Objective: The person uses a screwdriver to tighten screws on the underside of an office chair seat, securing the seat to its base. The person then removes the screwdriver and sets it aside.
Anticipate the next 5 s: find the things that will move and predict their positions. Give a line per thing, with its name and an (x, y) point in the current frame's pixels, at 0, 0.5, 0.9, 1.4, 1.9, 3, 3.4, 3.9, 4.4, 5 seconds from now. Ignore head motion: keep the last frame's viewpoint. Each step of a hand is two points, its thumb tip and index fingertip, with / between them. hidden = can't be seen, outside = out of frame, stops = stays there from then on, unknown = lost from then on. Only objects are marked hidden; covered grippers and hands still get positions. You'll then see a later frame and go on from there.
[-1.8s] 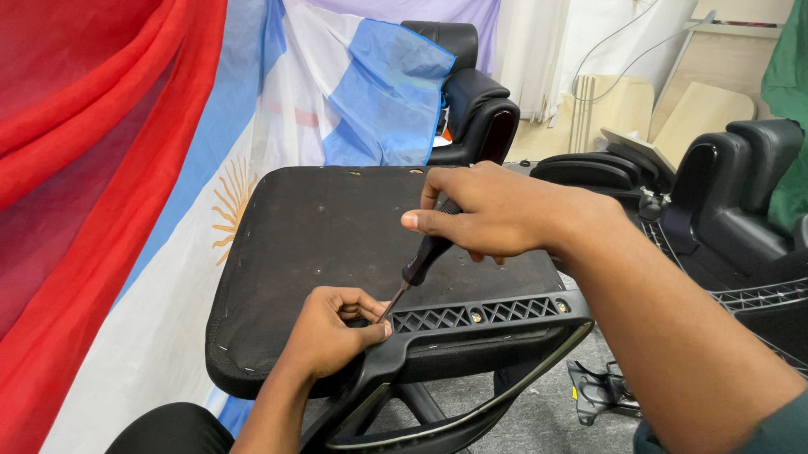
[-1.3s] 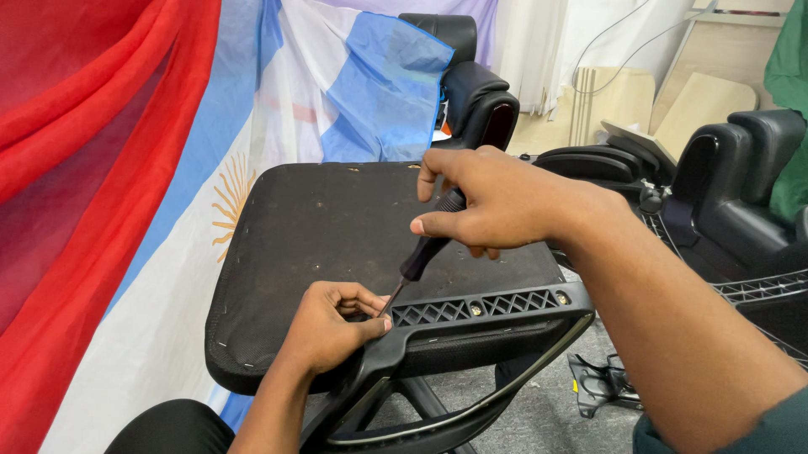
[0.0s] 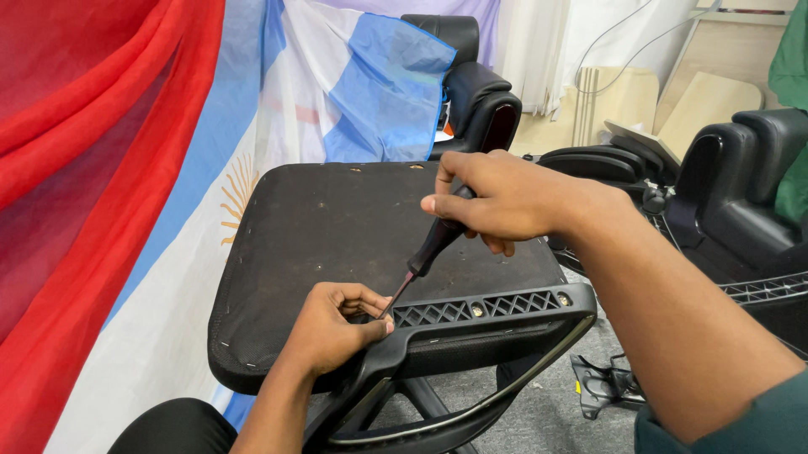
right hand: (428, 205)/(458, 206) (428, 216)/(432, 194) (427, 211)/(457, 213) (428, 220)/(424, 191) (437, 218)/(444, 205) (444, 213)/(464, 216) (444, 210)/(466, 213) (433, 210)/(457, 212) (427, 222)/(425, 196) (422, 227)/(423, 205)

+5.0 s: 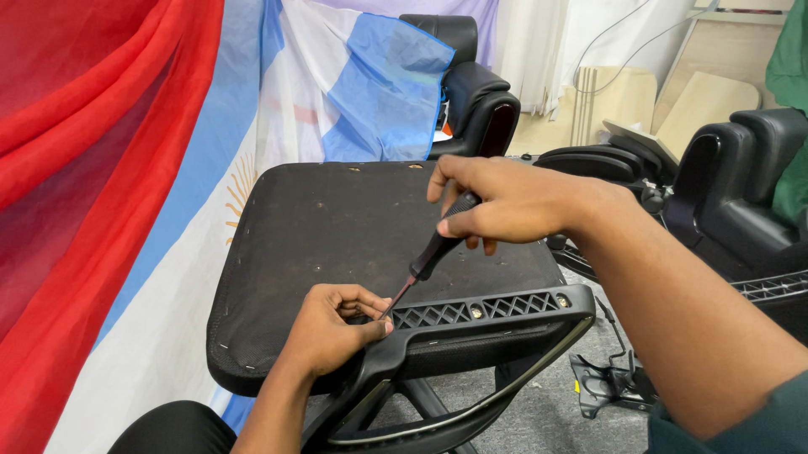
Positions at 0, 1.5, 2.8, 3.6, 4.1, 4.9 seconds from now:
black-handled screwdriver: (428, 256) (432, 254) (423, 258) (399, 252) (389, 250) (394, 261)
right hand: (421, 228)/(422, 206) (435, 203)/(461, 214) (410, 226)/(423, 206) (395, 240)/(401, 216) (405, 246)/(384, 220) (369, 247)/(404, 220)

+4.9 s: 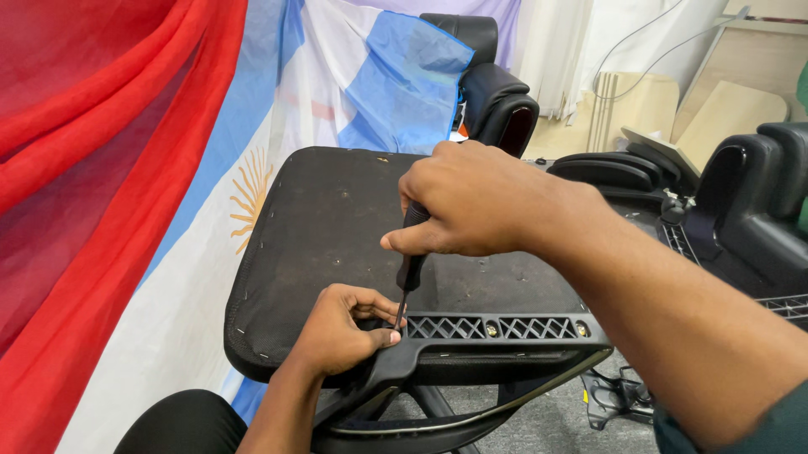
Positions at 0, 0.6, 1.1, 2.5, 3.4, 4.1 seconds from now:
black-handled screwdriver: (412, 261) (499, 220) (459, 277) (417, 300) (399, 311) (362, 298)
black office chair seat with armrest: (398, 255) (398, 255) (409, 260) (417, 260) (429, 261) (441, 265)
left hand: (397, 339)/(403, 317) (399, 338)/(398, 286) (403, 376)/(417, 301) (313, 305)/(317, 264) (346, 302)/(306, 274) (344, 301)/(314, 287)
right hand: (387, 246)/(423, 221) (523, 195)/(528, 203) (463, 306)/(476, 273) (442, 369)/(421, 307) (428, 367)/(417, 321) (393, 354)/(392, 319)

